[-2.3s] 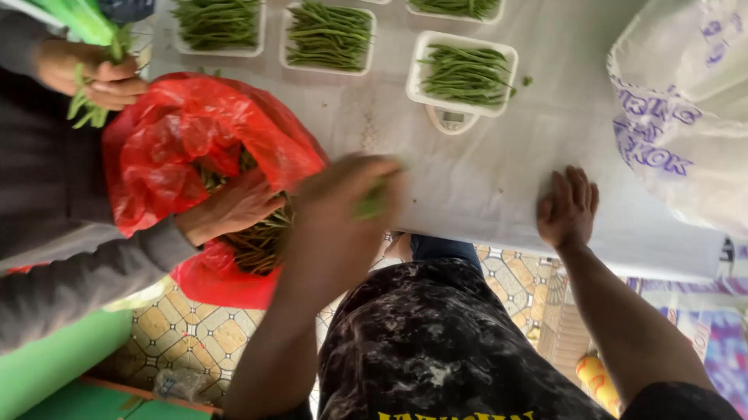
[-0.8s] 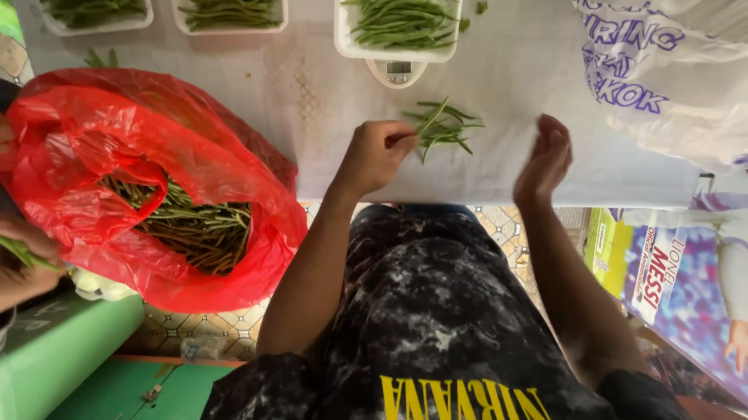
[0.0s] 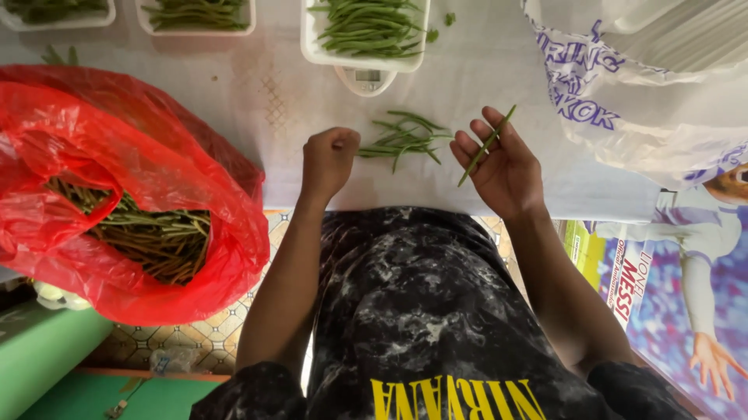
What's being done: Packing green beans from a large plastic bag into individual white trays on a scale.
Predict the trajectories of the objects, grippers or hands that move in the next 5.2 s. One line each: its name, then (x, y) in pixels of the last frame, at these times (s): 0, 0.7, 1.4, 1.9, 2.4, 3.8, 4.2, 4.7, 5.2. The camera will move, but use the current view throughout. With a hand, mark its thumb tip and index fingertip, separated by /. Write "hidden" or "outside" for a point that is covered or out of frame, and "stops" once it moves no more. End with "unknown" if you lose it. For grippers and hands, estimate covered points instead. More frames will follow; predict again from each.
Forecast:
bunch of green beans: (404, 139) (404, 139) (404, 139) (404, 139) (404, 139) (496, 162) (482, 167) (468, 171) (479, 168)
left hand: (358, 136)/(359, 136) (375, 131)/(375, 136) (437, 188)/(437, 195) (429, 180)/(431, 187) (442, 178)/(442, 182) (393, 142)/(395, 142) (388, 137)/(385, 146) (436, 146)/(426, 158) (441, 118)/(436, 126)
right hand: (506, 127)/(488, 110) (490, 133)/(472, 135) (472, 132)/(446, 131) (499, 118)/(456, 115) (480, 142)/(456, 131) (528, 141)/(497, 151) (477, 146)/(477, 159) (466, 151)/(458, 161) (477, 144)/(474, 154)

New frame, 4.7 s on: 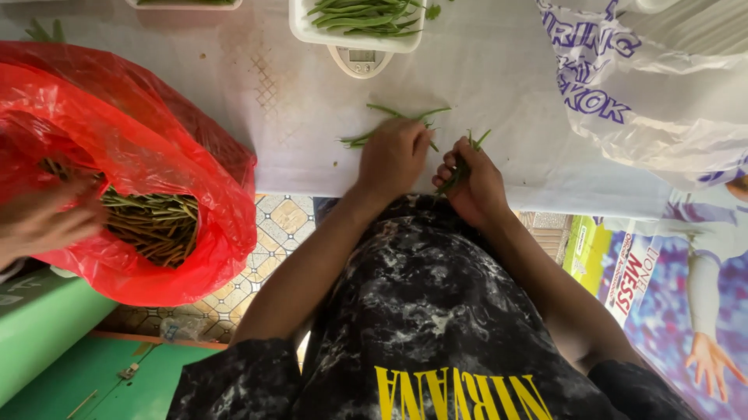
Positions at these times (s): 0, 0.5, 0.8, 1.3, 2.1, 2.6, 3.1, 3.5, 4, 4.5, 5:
bunch of green beans: (460, 163) (470, 162) (452, 167) (461, 166) (460, 165) (458, 164) (465, 159) (428, 165) (474, 154) (460, 155) (467, 155)
left hand: (429, 135)/(419, 147) (433, 106)/(427, 115) (446, 155)/(435, 173) (413, 134)/(417, 139) (380, 121)/(381, 123) (384, 118)/(386, 121) (384, 139)/(385, 146) (452, 138)/(470, 109) (383, 146)/(380, 149) (394, 142)/(394, 142) (435, 156)/(428, 156)
right hand: (462, 140)/(454, 151) (474, 134)/(469, 144) (462, 136)/(451, 159) (485, 128)/(463, 140) (483, 131)/(466, 145) (478, 132)/(468, 142) (484, 129)/(471, 139) (467, 130)/(424, 138) (491, 129)/(479, 135) (465, 131)/(464, 141) (492, 131)/(474, 139)

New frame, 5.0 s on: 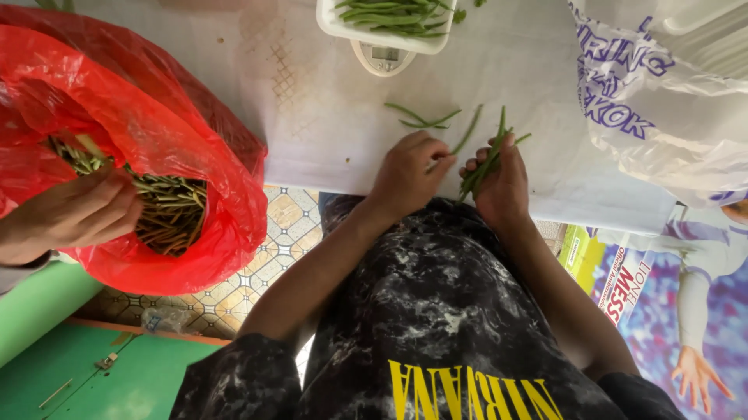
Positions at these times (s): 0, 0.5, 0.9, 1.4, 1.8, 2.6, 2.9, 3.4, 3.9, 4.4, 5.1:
bunch of green beans: (490, 159) (504, 173) (487, 149) (487, 168) (457, 161) outside outside hidden hidden hidden hidden
left hand: (454, 158)/(447, 157) (419, 117)/(416, 124) (489, 189)/(477, 183) (409, 117)/(412, 122) (461, 164)/(457, 166) (334, 146)/(333, 129) (340, 144)/(334, 133) (378, 3)/(392, 10) (390, 1)/outside (399, 189)/(395, 192) (394, 167)/(391, 169)
right hand: (511, 137)/(491, 144) (506, 144)/(506, 156) (495, 139)/(481, 145) (518, 138)/(487, 147) (475, 133)/(448, 143) (373, 6)/outside (384, 30)/outside (424, 42)/(438, 8) (474, 133)/(479, 128) (472, 139)/(472, 143) (450, 26)/(445, 18)

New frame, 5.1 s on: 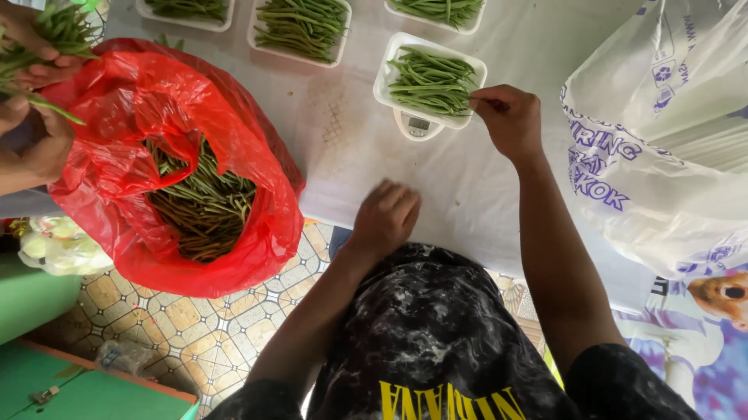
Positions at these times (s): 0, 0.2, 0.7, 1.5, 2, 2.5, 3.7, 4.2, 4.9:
left hand: (421, 198)/(417, 200) (443, 116)/(454, 100) (430, 66)/(440, 73) (394, 241)/(394, 238) (330, 227)/(253, 195) (302, 280)/(258, 220) (187, 268)/(189, 258) (176, 263)/(159, 266) (235, 270)/(223, 243)
right hand: (475, 103)/(473, 97) (471, 108)/(468, 102) (517, 117)/(525, 102) (480, 177)/(489, 182) (479, 191)/(485, 198) (487, 191)/(490, 200) stops

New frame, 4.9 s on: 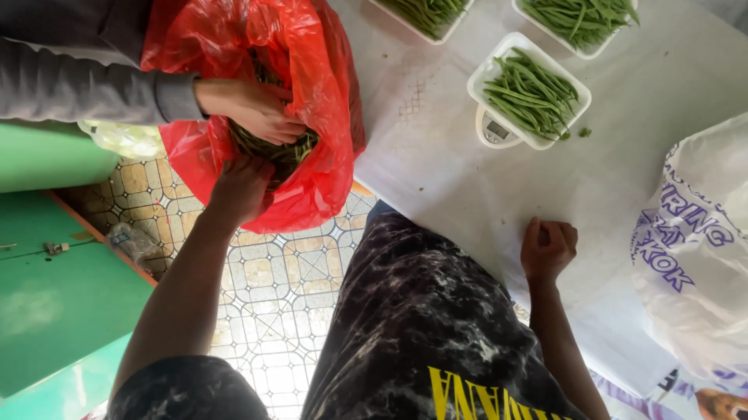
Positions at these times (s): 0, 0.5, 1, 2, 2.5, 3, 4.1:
handful of green beans: hidden hidden (256, 142) (254, 88) (540, 130) (574, 155) (573, 148)
left hand: (269, 199)/(268, 169) (271, 194)/(266, 172) (270, 163)/(244, 159) (268, 90)/(267, 127) (486, 109)/(481, 146) (488, 142)/(464, 156) (481, 183)/(481, 183)
right hand: (538, 221)/(538, 229) (538, 219)/(536, 229) (537, 218)/(536, 227) (537, 215)/(535, 227) (542, 213)/(538, 226) (546, 212)/(542, 223) (556, 224)/(550, 226)

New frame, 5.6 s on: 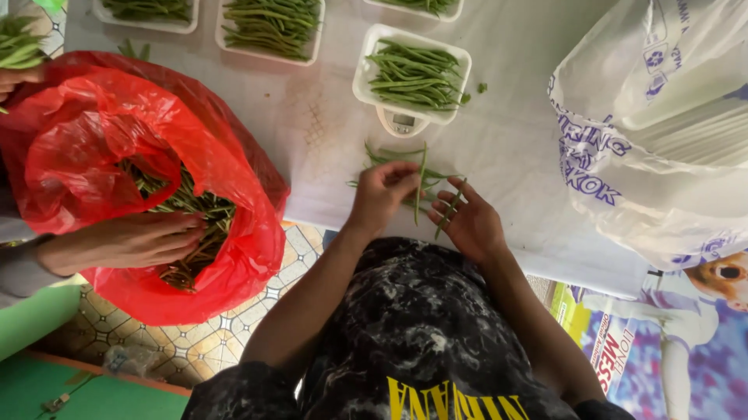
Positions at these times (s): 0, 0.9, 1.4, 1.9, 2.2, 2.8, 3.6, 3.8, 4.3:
small bunch of green beans: (450, 208) (449, 203) (468, 212) (491, 207) (481, 210) (440, 224) (474, 212) stops
left hand: (421, 179)/(420, 168) (435, 183)/(431, 178) (433, 186)/(434, 183) (406, 172)/(405, 174) (415, 164)/(418, 162) (447, 221)/(453, 206) (423, 188)/(418, 189) (452, 220)/(454, 214) (418, 189)/(426, 183)
right hand: (464, 186)/(449, 180) (461, 184)/(447, 166) (477, 189)/(468, 184) (512, 179)/(500, 181) (497, 182)/(485, 184) (462, 180)/(430, 196) (497, 184)/(478, 194) (480, 186)/(455, 193) (474, 196)/(465, 187)

